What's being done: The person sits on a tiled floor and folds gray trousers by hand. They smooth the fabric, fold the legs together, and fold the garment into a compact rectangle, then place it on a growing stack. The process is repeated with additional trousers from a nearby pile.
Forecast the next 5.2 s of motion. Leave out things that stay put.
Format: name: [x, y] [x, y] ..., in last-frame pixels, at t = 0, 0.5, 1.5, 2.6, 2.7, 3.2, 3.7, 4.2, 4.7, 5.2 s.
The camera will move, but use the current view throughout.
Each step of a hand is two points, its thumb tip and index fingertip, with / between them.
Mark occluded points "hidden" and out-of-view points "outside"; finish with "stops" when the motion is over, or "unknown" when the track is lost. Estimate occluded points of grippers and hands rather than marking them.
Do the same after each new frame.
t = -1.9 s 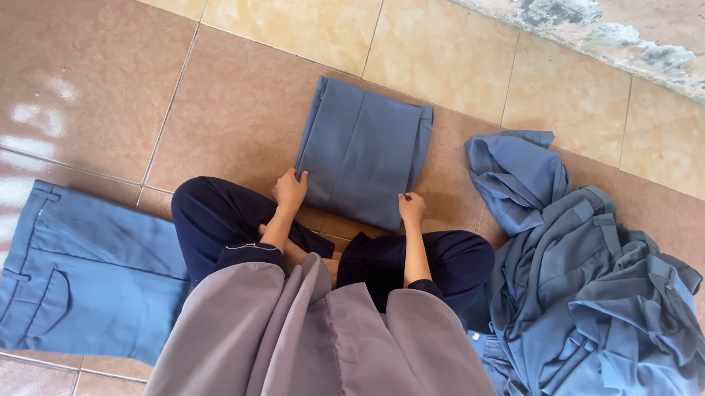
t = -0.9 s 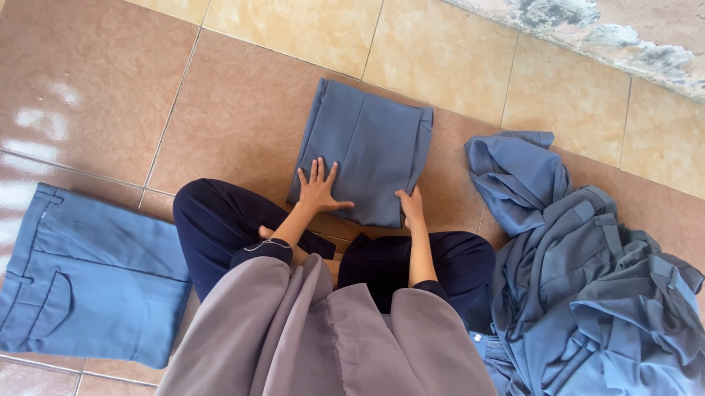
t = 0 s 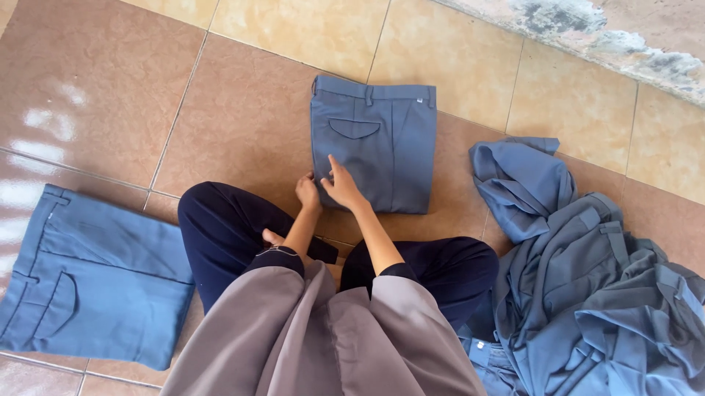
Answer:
folded blue-gray trousers: [373, 146] [371, 149] [367, 150] [365, 150] [365, 150] [366, 148] [366, 149] [363, 149] [367, 148] [363, 167]
left hand: [307, 170]/[314, 168] [324, 184]/[314, 172] [303, 168]/[298, 167] [296, 178]/[296, 180] [293, 176]/[295, 176] [302, 170]/[296, 170] [301, 168]/[298, 168] [304, 145]/[300, 146] [314, 163]/[301, 161] [326, 176]/[309, 167]
right hand: [322, 179]/[329, 154] [410, 195]/[426, 185] [406, 193]/[415, 190] [396, 212]/[404, 211] [398, 212]/[405, 211] [411, 191]/[411, 190] [414, 187]/[415, 186] [415, 184]/[413, 180] [396, 188]/[415, 181] [401, 193]/[414, 198]

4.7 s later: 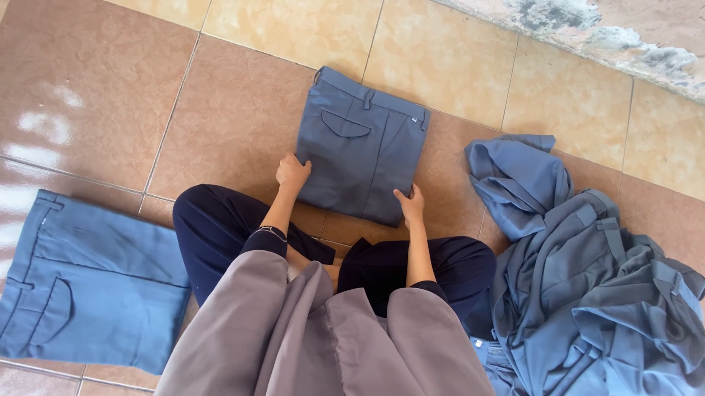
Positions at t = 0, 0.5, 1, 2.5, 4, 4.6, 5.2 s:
folded blue-gray trousers: [361, 147] [358, 167] [360, 168] [193, 175] [120, 277] [125, 276] [99, 293]
left hand: [309, 163]/[296, 162] [320, 177]/[303, 168] [317, 155]/[309, 158] [53, 248]/[79, 244] [85, 354]/[89, 353] [105, 348]/[104, 350] [97, 325]/[57, 342]
right hand: [391, 187]/[410, 180] [396, 192]/[409, 197] [399, 181]/[410, 185] [240, 170]/[260, 148] [161, 242]/[168, 227] [167, 248]/[172, 233] [113, 299]/[93, 275]

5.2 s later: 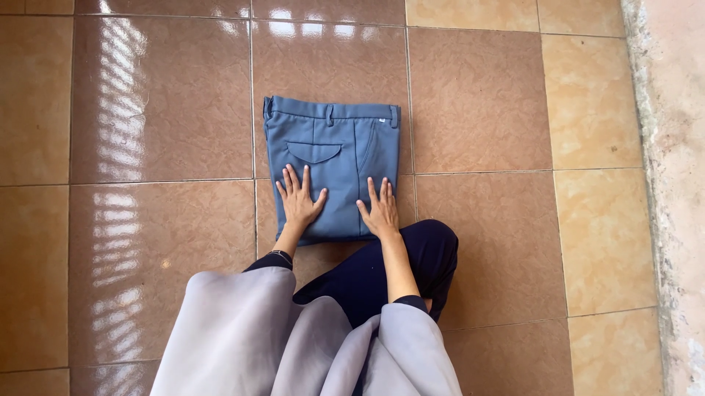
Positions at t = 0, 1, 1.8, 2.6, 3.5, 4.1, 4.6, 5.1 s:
folded blue-gray trousers: [333, 167] [335, 170] [354, 178] stops
left hand: [327, 191]/[306, 166] [329, 192]/[309, 169] [426, 194]/[419, 165] [543, 310]/[559, 281] outside outside outside outside
right hand: [358, 201]/[370, 177] [363, 204]/[374, 182] [457, 211]/[482, 194] [562, 349]/[599, 356] outside outside outside outside

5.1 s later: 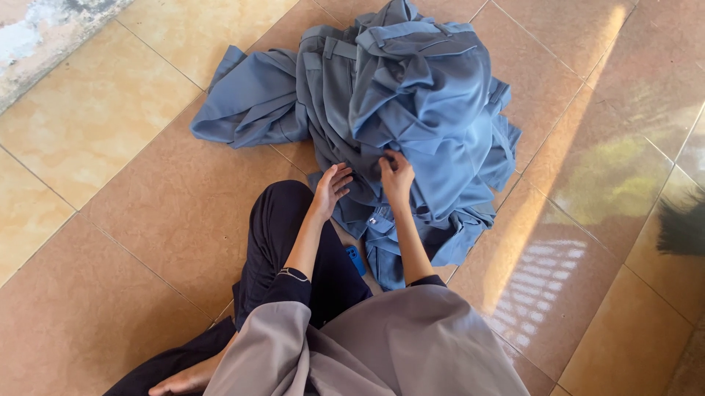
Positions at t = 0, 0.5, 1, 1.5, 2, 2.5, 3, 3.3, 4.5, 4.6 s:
crumpled blue-gray trousers: [422, 105] [365, 106] [358, 108] [350, 146] [343, 148] [247, 160] [69, 251] [46, 305] [108, 306] [119, 298]
left hand: [336, 165]/[345, 164] [341, 172]/[333, 168] [339, 176]/[288, 162] [366, 205]/[327, 139] [351, 213]/[305, 141] [259, 232]/[172, 164] [117, 317]/outside [102, 318]/outside [92, 277]/[62, 300] [129, 265]/[85, 286]
right hand: [382, 160]/[384, 154] [337, 208]/[333, 203] [368, 169]/[401, 144] [378, 197]/[377, 190] [370, 186]/[375, 174] [292, 188]/[296, 180] [161, 255]/[163, 243] [111, 281]/[93, 281] [196, 302]/[170, 308] [195, 300]/[170, 307]

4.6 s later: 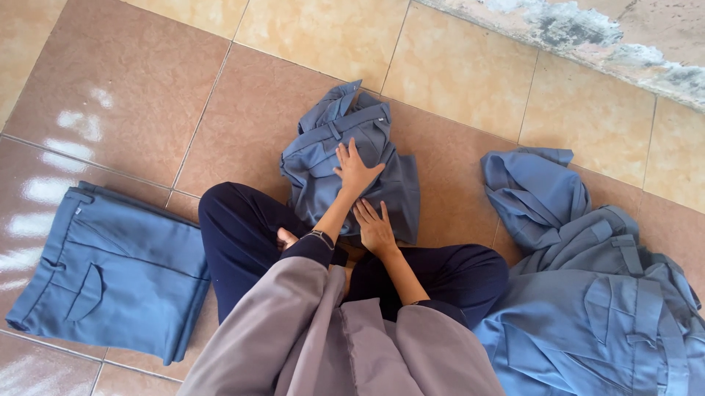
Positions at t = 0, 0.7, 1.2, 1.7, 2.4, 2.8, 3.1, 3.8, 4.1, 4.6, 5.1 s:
crumpled blue-gray trousers: [350, 167] [374, 168] [385, 157] [385, 164] [383, 173] [404, 186] [402, 205] [388, 201] [391, 183] [385, 189] [383, 186]
left hand: [383, 165]/[351, 139] [334, 161]/[333, 161] [283, 159]/[283, 161] [320, 123]/[289, 124] [328, 164]/[331, 150] [384, 220]/[393, 221] [381, 251]/[392, 263] [318, 206]/[336, 184] [285, 157]/[274, 158] [328, 199]/[321, 158] [351, 214]/[330, 181]
right hand: [363, 223]/[352, 207] [373, 215]/[389, 197] [413, 204]/[431, 195] [425, 210]/[423, 203] [429, 197]/[428, 189] [415, 178]/[412, 173] [429, 179]/[411, 175] [421, 187]/[420, 183] [458, 159]/[470, 151] [434, 195]/[430, 190] [432, 202]/[434, 198]

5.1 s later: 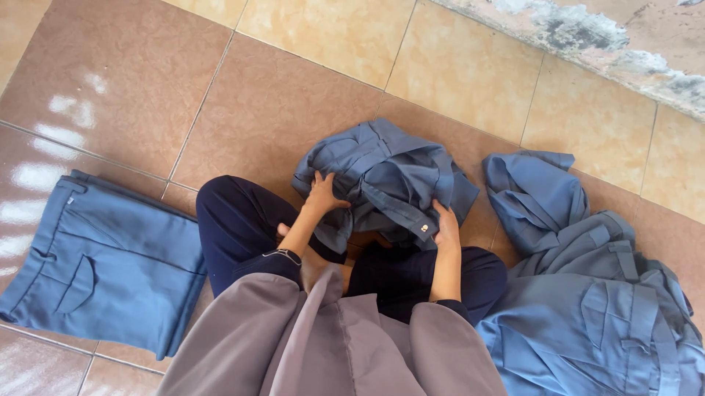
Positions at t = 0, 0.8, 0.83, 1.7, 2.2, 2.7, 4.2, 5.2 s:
crumpled blue-gray trousers: [386, 181] [373, 173] [373, 173] [376, 170] [374, 171] [370, 168] [389, 182] [357, 171]
left hand: [352, 208]/[332, 174] [268, 119]/[277, 122] [266, 120]/[273, 123] [298, 175]/[289, 152] [359, 173]/[295, 140] [337, 146]/[304, 132] [344, 163]/[339, 135] [272, 108]/[279, 121]
right hand: [434, 199]/[436, 196] [441, 204]/[449, 193] [441, 205]/[448, 193] [433, 200]/[437, 195] [433, 198]/[436, 194] [431, 199]/[435, 194] [372, 146]/[382, 142] [385, 202]/[391, 169]

